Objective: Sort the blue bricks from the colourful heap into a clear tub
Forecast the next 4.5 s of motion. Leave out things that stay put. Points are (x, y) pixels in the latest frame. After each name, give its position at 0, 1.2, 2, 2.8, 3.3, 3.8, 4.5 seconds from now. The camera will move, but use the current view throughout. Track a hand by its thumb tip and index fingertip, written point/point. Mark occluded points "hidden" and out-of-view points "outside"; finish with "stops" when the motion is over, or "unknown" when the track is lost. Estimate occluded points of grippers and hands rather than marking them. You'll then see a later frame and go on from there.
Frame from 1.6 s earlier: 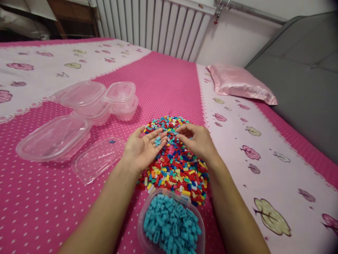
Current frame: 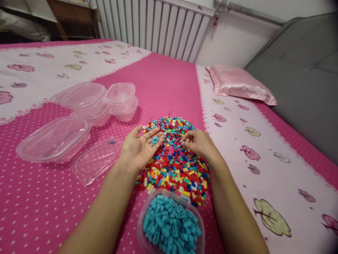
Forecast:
right hand: (184, 144)/(182, 142) (182, 147)/(177, 145) (173, 136)/(172, 133) (178, 138)/(175, 134) (175, 143)/(174, 140) (170, 137)/(170, 133) (173, 146)/(170, 143)

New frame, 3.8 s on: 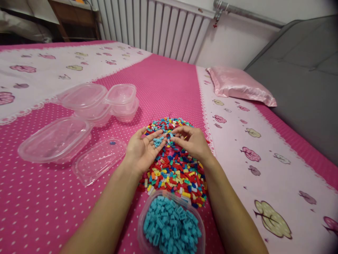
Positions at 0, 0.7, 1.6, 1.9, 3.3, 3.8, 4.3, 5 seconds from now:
left hand: (148, 130)/(157, 127) (144, 129)/(154, 126) (144, 128)/(148, 125) (144, 128)/(148, 125) (146, 129)/(156, 127) (151, 130)/(159, 128) (147, 129)/(153, 126) (152, 129)/(165, 130)
right hand: (171, 138)/(171, 134) (174, 147)/(171, 144) (170, 148)/(170, 145) (175, 147)/(171, 143) (176, 136)/(173, 132) (178, 138)/(175, 134) (175, 147)/(175, 146) (172, 133)/(170, 128)

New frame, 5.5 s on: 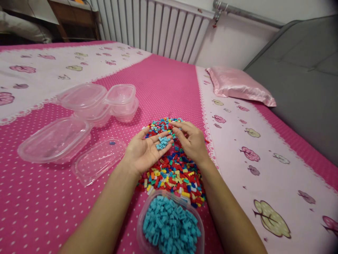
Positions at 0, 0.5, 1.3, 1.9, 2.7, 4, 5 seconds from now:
handful of light blue bricks: (163, 143) (153, 141) (151, 140) (151, 140) (160, 142) (145, 135) (115, 246)
left hand: (152, 129)/(166, 130) (143, 130)/(149, 126) (142, 129)/(146, 125) (142, 129)/(147, 125) (152, 131)/(163, 129) (147, 130)/(147, 127) (99, 221)/(122, 221)
right hand: (174, 129)/(169, 124) (172, 141)/(167, 139) (171, 146)/(168, 143) (171, 147)/(168, 144) (171, 137)/(165, 129) (211, 128)/(211, 124) (246, 227)/(246, 209)

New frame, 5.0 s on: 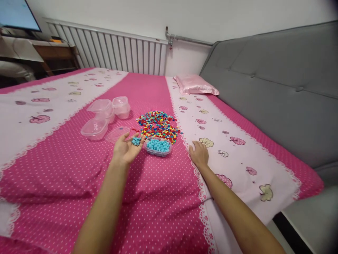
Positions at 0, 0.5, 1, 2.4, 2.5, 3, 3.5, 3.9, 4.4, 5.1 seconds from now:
handful of light blue bricks: (136, 141) (149, 139) hidden hidden hidden hidden hidden hidden hidden hidden
left hand: (130, 134)/(137, 132) (145, 129)/(152, 131) (157, 132)/(165, 134) (162, 157)/(158, 140) (163, 157)/(160, 143) (163, 157)/(162, 145) (157, 154)/(153, 138) (159, 153)/(152, 140) (159, 153)/(151, 136) (163, 155)/(156, 137)

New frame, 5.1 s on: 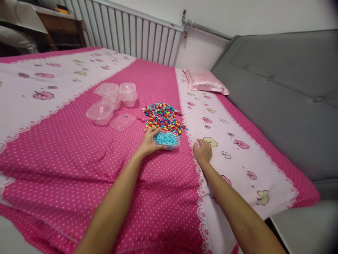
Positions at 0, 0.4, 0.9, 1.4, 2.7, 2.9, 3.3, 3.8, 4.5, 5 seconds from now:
clear tub of blue bricks: (166, 140) (159, 143) (157, 141) stops
left hand: (167, 148)/(162, 129) (159, 150)/(155, 132) (149, 136)/(144, 123) unknown
right hand: (196, 143)/(197, 140) (197, 143)/(197, 140) (196, 143)/(197, 139) (197, 140)/(198, 138) (173, 120)/(172, 119) (174, 120)/(172, 119) (176, 116)/(174, 115) (163, 105)/(163, 104) (172, 119)/(173, 119) (173, 119)/(174, 121)

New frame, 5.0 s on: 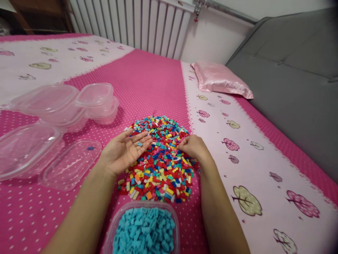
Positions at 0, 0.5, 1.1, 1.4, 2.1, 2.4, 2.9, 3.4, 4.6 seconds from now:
small bunch of light blue bricks: (139, 144) (140, 144) (146, 146) (142, 145) (141, 146) (142, 145) (142, 145) (148, 147) (146, 145)
left hand: (134, 132)/(146, 132) (136, 132)/(148, 133) (141, 134)/(154, 136) (137, 133)/(144, 133) (137, 133)/(144, 131) (138, 133)/(148, 131) (138, 134)/(146, 131) (143, 134)/(157, 136) (140, 133)/(151, 134)
right hand: (180, 148)/(180, 151) (177, 137)/(179, 136) (169, 135)/(166, 131) (175, 147)/(172, 149) (174, 149)/(172, 148) (171, 150)/(171, 148) (175, 146)/(172, 144) (160, 140)/(157, 138) (175, 146)/(173, 146)

